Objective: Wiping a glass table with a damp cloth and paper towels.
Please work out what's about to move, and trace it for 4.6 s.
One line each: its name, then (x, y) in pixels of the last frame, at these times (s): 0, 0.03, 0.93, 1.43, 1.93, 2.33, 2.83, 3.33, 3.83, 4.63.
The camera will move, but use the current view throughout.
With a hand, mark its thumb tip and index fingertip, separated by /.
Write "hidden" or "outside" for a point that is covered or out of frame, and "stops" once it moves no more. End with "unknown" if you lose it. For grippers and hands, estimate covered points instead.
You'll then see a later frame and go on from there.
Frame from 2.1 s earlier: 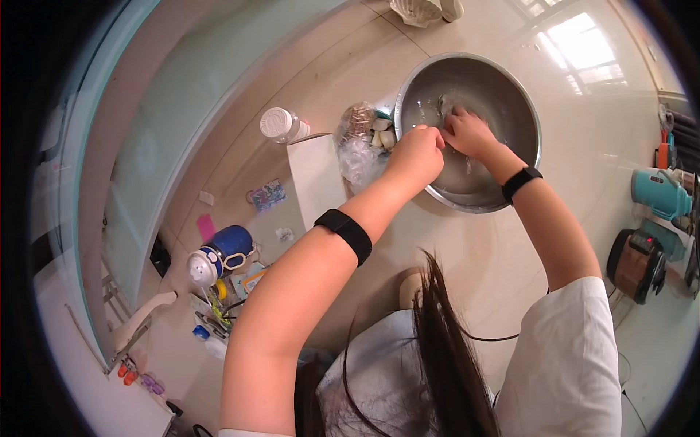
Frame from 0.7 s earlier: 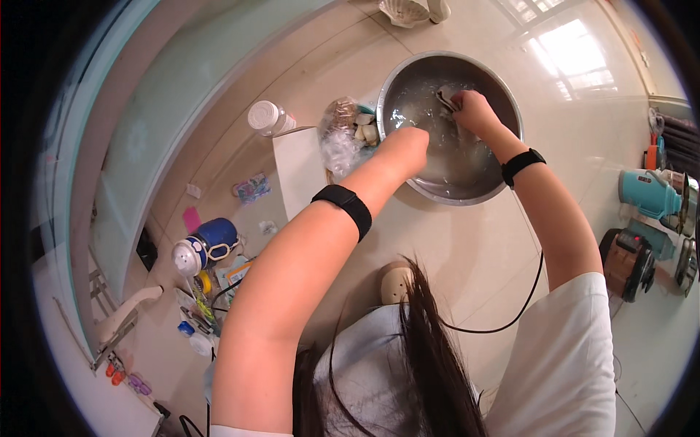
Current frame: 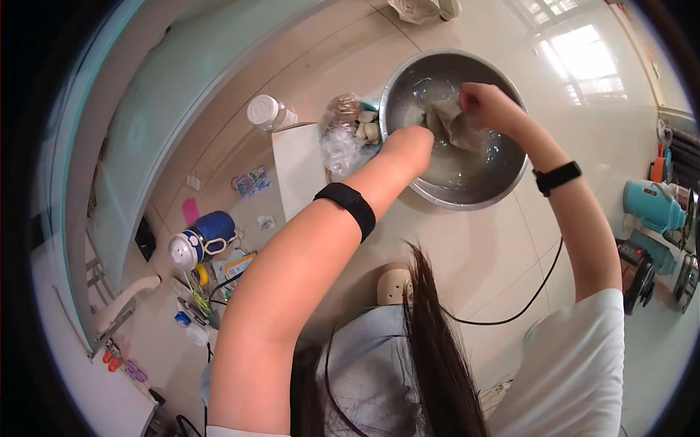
beige cleaning cloth: (452, 125) (457, 125) (470, 121) (474, 126) (439, 121) (463, 122) (489, 112) (470, 125) (451, 138) (449, 156)
left hand: (417, 152)/(421, 150) (416, 152)/(421, 149) (426, 137)/(427, 116) (442, 126)/(444, 121) (416, 120)/(423, 107) (417, 127)/(424, 116) (419, 119)/(420, 106) (454, 138)/(438, 106) (426, 139)/(415, 113) (418, 156)/(429, 146)
right hand: (468, 110)/(464, 104) (475, 108)/(470, 101) (483, 115)/(467, 107) (499, 115)/(479, 100) (446, 126)/(433, 110) (464, 117)/(458, 109) (511, 105)/(493, 89) (471, 114)/(475, 105) (457, 116)/(455, 112) (477, 131)/(477, 129)

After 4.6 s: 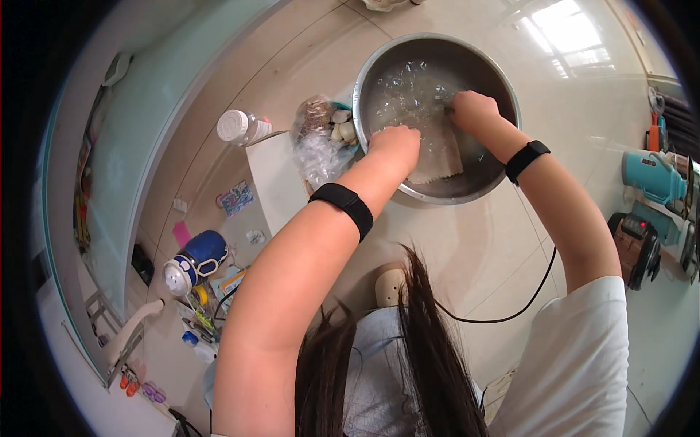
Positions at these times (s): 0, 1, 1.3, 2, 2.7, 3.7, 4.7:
beige cleaning cloth: (434, 145) (436, 136) (421, 161) (457, 102) (462, 108) (464, 123) hidden
left hand: (400, 150)/(412, 138) (396, 123)/(408, 106) (392, 117)/(403, 99) (437, 106)/(430, 97) (445, 134)/(442, 96) (450, 104)/(460, 89) (438, 132)/(432, 117)
right hand: (461, 115)/(461, 113) (448, 134)/(450, 122) (415, 155)/(416, 147) (463, 125)/(458, 86) (446, 101)/(434, 97) (451, 127)/(457, 127) (435, 115)/(432, 105)

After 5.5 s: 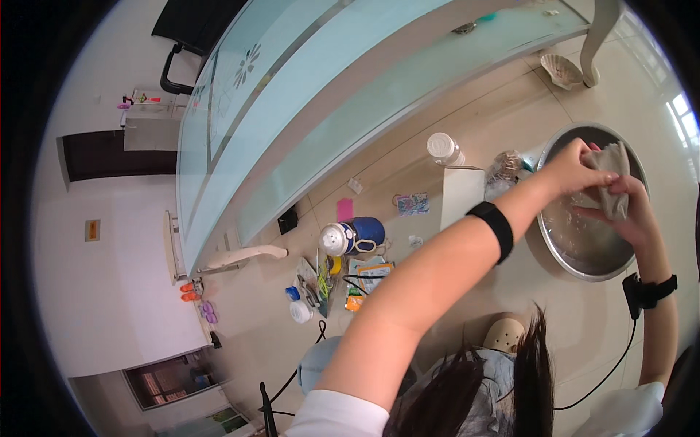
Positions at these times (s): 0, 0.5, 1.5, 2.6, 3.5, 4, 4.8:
beige cleaning cloth: (610, 178) (580, 154) (257, 227) (253, 212) (231, 196) (246, 185) (237, 187)
left hand: (613, 176)/(596, 149) (583, 159)/(576, 151) (252, 226)/(243, 214) (261, 203)/(251, 197) (231, 194)/(238, 193) (245, 182)/(249, 180) (240, 188)/(234, 192)
right hand: (617, 185)/(594, 163) (599, 151)/(590, 155) (472, 195)/(468, 199) (407, 203)/(404, 209) (408, 208)/(407, 214) (399, 167)/(385, 150) (387, 167)/(359, 140)

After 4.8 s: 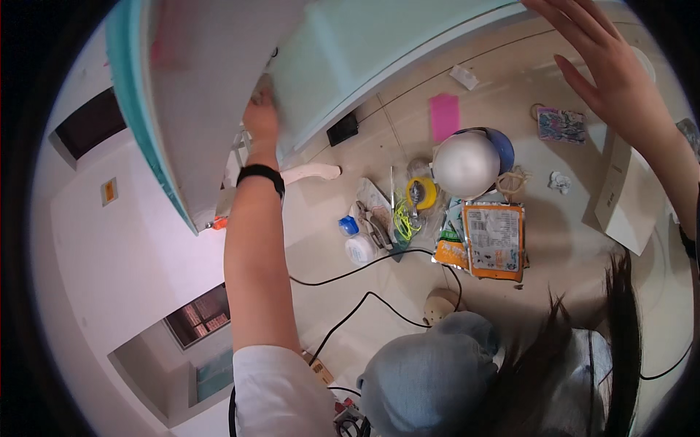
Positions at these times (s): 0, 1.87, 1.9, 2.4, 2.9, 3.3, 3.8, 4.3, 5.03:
beige cleaning cloth: (264, 88) (259, 84) (258, 83) (263, 97) (287, 48) (263, 80) outside (317, 22) outside
left hand: (267, 88)/(260, 96) (270, 82)/(265, 88) (269, 81)/(264, 87) (275, 94)/(268, 100) (287, 45)/(277, 49) (275, 74)/(267, 83) outside outside/(313, 7) outside
right hand: (579, 64)/outside (569, 57)/outside (568, 56)/outside (574, 61)/(534, 0) (566, 53)/outside (566, 57)/(536, 2) (566, 53)/(541, 2) (582, 49)/(562, 19) (562, 39)/(552, 31)

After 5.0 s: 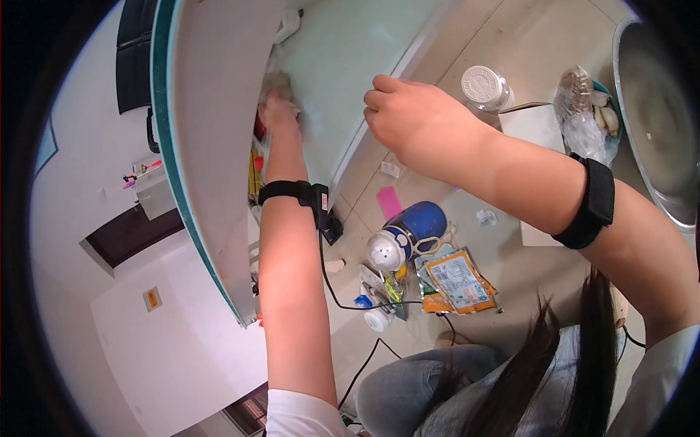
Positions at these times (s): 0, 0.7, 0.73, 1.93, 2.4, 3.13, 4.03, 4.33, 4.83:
beige cleaning cloth: (278, 91) (293, 97) (298, 98) (320, 156) (375, 46) (385, 28) (408, 8) outside (537, 10)
left hand: (272, 89)/(273, 92) (284, 97)/(292, 98) (288, 97)/(297, 99) (297, 145)/(309, 140) (324, 38)/(344, 35) (357, 13)/(364, 23) (366, 2)/(378, 10) outside outside
right hand: (403, 134)/(394, 133) (413, 133)/(403, 130) (415, 132)/(404, 128) (413, 135)/(401, 125) (428, 101)/(407, 92) (495, 87)/(477, 91) (560, 53)/(540, 58) (594, 56)/(571, 57) (619, 37)/(592, 28)

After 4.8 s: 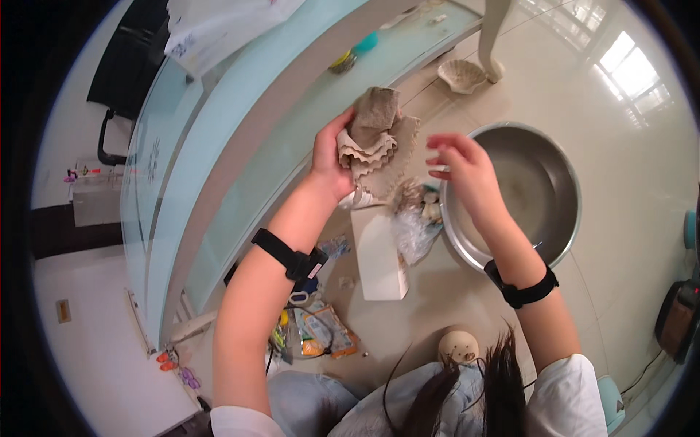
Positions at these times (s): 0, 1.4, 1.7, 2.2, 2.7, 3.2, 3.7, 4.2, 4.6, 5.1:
beige cleaning cloth: (378, 142) (324, 126) (301, 141) (267, 165) (251, 200) (235, 238) (331, 277) (492, 236) (511, 212) (465, 249)
small white crumpled wad: (346, 283) (346, 283) (346, 283) (346, 283) (346, 283) (337, 286) (328, 290) (318, 294) (259, 270) hidden
left hand: (352, 109)/(379, 108) (265, 303)/(277, 301) (237, 309)/(251, 308) (235, 280)/(244, 273) (203, 286)/(205, 274) (336, 301)/(341, 282) (351, 287)/(346, 273) (321, 305)/(321, 288) (266, 276)/(259, 257) (205, 247)/(199, 243)
right hand: (436, 154)/(420, 149) (305, 128)/(301, 115) (243, 202)/(236, 188) (274, 179)/(261, 173) (296, 155)/(292, 148) (263, 208)/(258, 196) (363, 233)/(348, 232) (502, 206)/(498, 200) (514, 188)/(519, 175) (387, 249)/(376, 236)

